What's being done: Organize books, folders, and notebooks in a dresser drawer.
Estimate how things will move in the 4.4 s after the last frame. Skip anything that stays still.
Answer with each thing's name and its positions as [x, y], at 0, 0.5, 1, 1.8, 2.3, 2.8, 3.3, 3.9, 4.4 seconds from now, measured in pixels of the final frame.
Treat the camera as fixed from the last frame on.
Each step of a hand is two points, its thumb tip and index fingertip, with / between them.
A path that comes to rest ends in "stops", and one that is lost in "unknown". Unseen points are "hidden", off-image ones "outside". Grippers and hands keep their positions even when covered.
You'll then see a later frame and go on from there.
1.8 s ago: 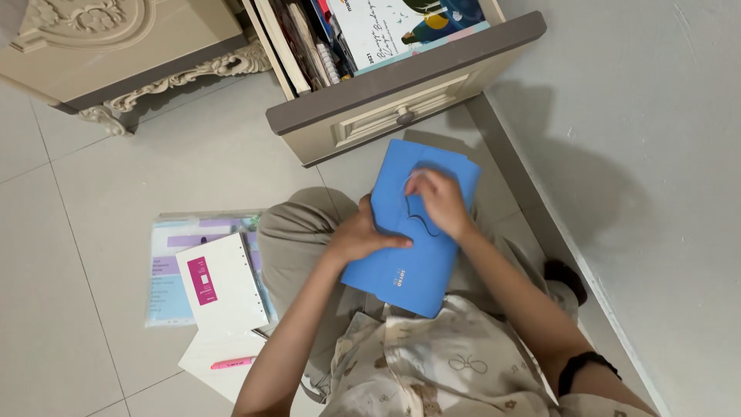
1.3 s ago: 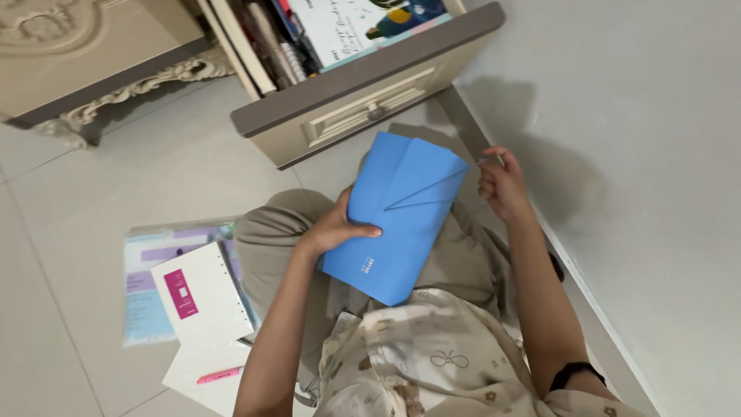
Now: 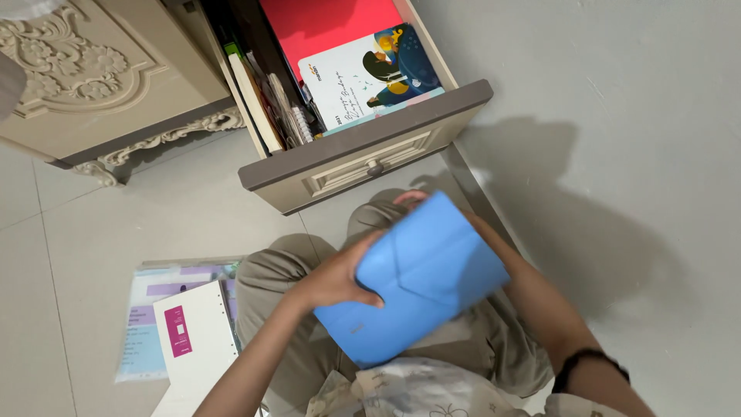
blue expanding folder: [411, 279] [401, 244] [407, 231] [315, 151] [287, 62] [227, 41] [224, 45] [230, 27] outside
left hand: [379, 308]/[384, 229] [381, 280]/[338, 219] [382, 249]/[359, 206] [339, 176]/[302, 121] [293, 99]/[288, 89] [303, 115]/[288, 106] [293, 104]/[287, 108] [237, 11]/outside [284, 18]/[275, 9]
right hand: [413, 219]/[396, 205] [445, 219]/[448, 205] [452, 248]/[444, 221] [392, 214]/[412, 168] [349, 133]/[377, 97] [311, 118]/[342, 75] [309, 123]/[345, 88] [271, 89]/[295, 21] [293, 76]/[291, 23]

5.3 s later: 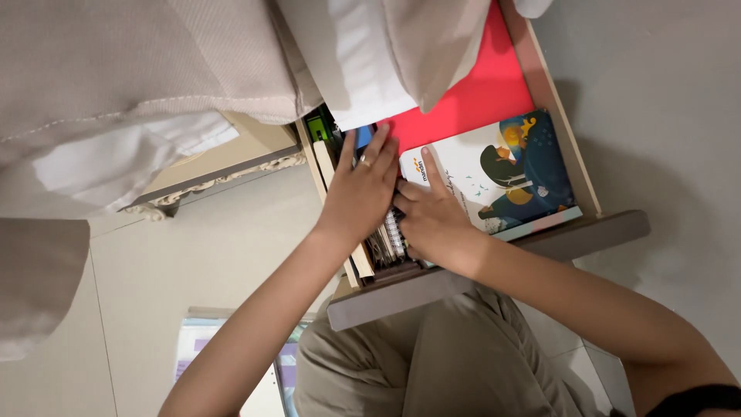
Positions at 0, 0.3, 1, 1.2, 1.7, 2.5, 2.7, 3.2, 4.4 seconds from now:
small pink spiral notepad: [394, 235] [394, 235] [394, 235] [394, 235] [394, 235] [385, 241] [383, 242] [400, 220] [516, 360]
left hand: [381, 179]/[390, 145] [384, 225]/[377, 174] [382, 226]/[372, 198] [375, 223]/[367, 214] [368, 226]/[365, 211] [367, 251]/[359, 234] [365, 257]/[363, 236] [372, 267]/[352, 216] [463, 379]/[472, 379]
right hand: [418, 245]/[417, 230] [422, 259]/[416, 233] [381, 181]/[387, 167] [383, 166]/[390, 158] [388, 200]/[383, 184] [384, 196]/[384, 196] [396, 227]/[381, 205] [435, 186]/[424, 174] [533, 298]/[506, 255]

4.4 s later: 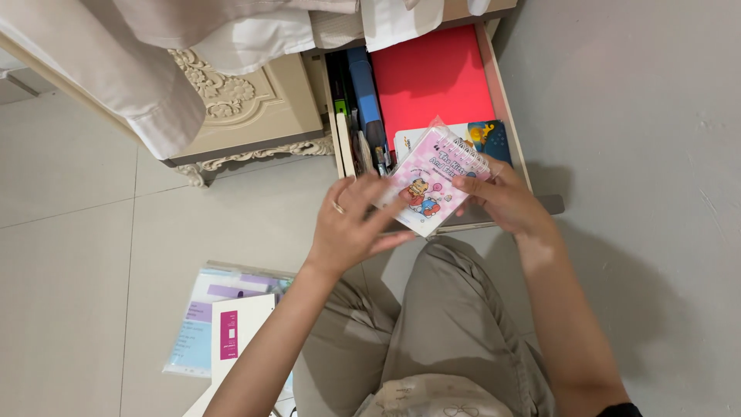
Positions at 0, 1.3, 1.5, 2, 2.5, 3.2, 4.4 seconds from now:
small pink spiral notepad: [432, 181] [280, 256] [247, 311] [230, 345] stops
left hand: [406, 219]/[406, 194] [267, 270]/[270, 256] [240, 325]/[239, 315] [306, 255]/[292, 239] [373, 188]/[379, 180] [373, 198]/[381, 182] [388, 171]/[390, 176]
right hand: [457, 180]/[445, 163] [323, 252]/[317, 225] [280, 313]/[271, 296] [396, 214]/[393, 208] [425, 196]/[412, 191] [411, 208]/[414, 201] [415, 208]/[418, 203]

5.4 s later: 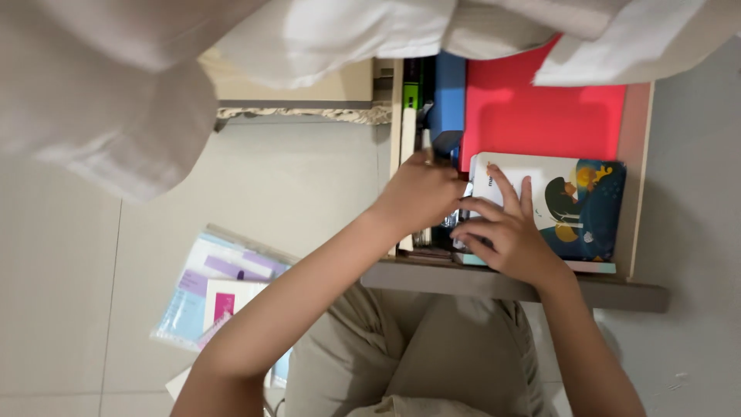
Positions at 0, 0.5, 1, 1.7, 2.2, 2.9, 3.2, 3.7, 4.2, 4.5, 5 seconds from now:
small pink spiral notepad: [212, 332] [216, 335] [253, 353] [308, 386] [237, 317] hidden hidden hidden [245, 305] stops
small clear pack of tape rolls: hidden hidden hidden hidden hidden hidden hidden [437, 157] [457, 138] [443, 139] [435, 140]
left hand: [452, 201]/[449, 197] [266, 333]/[213, 310] [254, 327]/[232, 309] [305, 369]/[279, 340] [266, 290]/[231, 265] [406, 204]/[405, 195] [399, 207]/[394, 191] [402, 203]/[400, 193] [429, 198]/[439, 177] [415, 218]/[429, 184] [419, 208]/[427, 174]
right hand: [467, 242]/[463, 240] [365, 323]/[361, 325] [328, 373]/[319, 352] [342, 409]/[327, 343] [428, 309]/[422, 292] [439, 198]/[435, 198] [421, 191]/[419, 175] [456, 184]/[448, 182] [477, 170]/[472, 167] [461, 167]/[451, 163] [446, 165]/[446, 160]

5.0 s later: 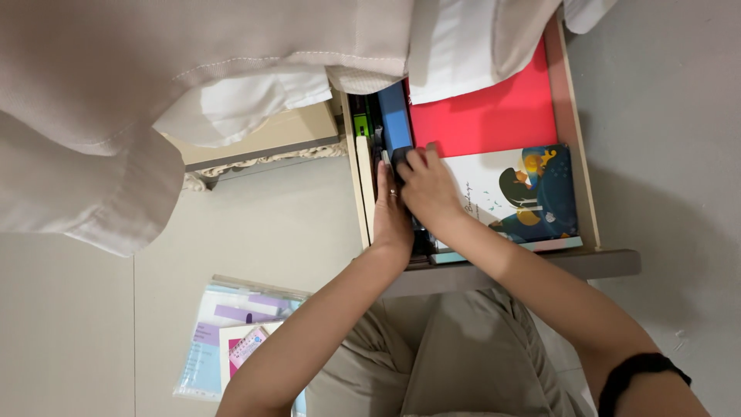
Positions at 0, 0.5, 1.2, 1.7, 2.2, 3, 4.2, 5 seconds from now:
small clear pack of tape rolls: [404, 169] [406, 168] [409, 167] [416, 167] [416, 168] [413, 173] [414, 202] hidden
left hand: [399, 235]/[403, 201] [407, 213]/[404, 178] [407, 206]/[404, 174] [414, 201]/[405, 184] [404, 219]/[401, 195] [409, 225]/[408, 197] [390, 247]/[394, 217] [390, 251]/[395, 205]
right hand: [417, 191]/[418, 186] [418, 183]/[419, 177] [419, 184]/[419, 185] [421, 183]/[424, 185] [425, 183]/[424, 186] [428, 191]/[428, 185] [420, 262]/[428, 258] [422, 239]/[415, 235]

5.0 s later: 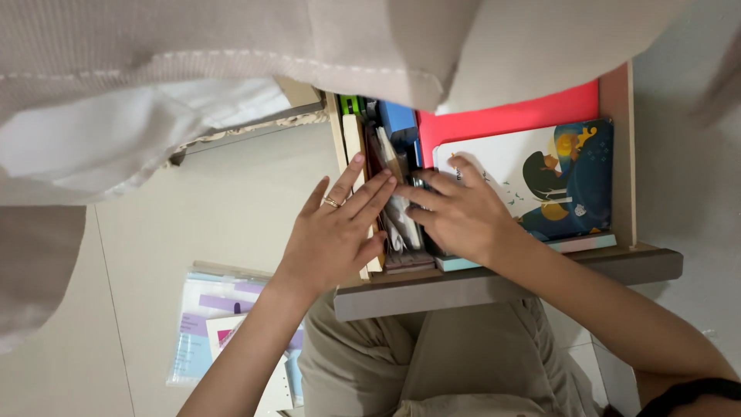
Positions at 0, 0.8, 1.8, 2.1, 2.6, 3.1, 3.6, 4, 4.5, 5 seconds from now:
thick book with blue patterned cover: [357, 162] [357, 162] [357, 162] [404, 182] [405, 182] [410, 186] [411, 192] [397, 209] [397, 209] hidden
cream drawer with brown trim: [507, 286] [507, 286] [507, 286] [507, 286] [507, 286] [507, 286] [507, 286] [507, 286] [559, 265] [587, 146]
left hand: [382, 238]/[389, 181] [386, 230]/[377, 207] [371, 227]/[369, 191] [374, 219]/[393, 178] [372, 214]/[368, 186] [375, 214]/[387, 181] [381, 217]/[368, 173] [414, 287]/[388, 224] [419, 277]/[402, 216] [437, 184]/[412, 100]
right hand: [424, 219]/[416, 212] [405, 211]/[416, 203] [395, 184]/[407, 149] [409, 191]/[386, 139] [413, 176]/[403, 162] [405, 171]/[393, 158] [399, 171]/[385, 154] [491, 237]/[499, 212] [609, 248]/[593, 234] [642, 93]/[633, 99]

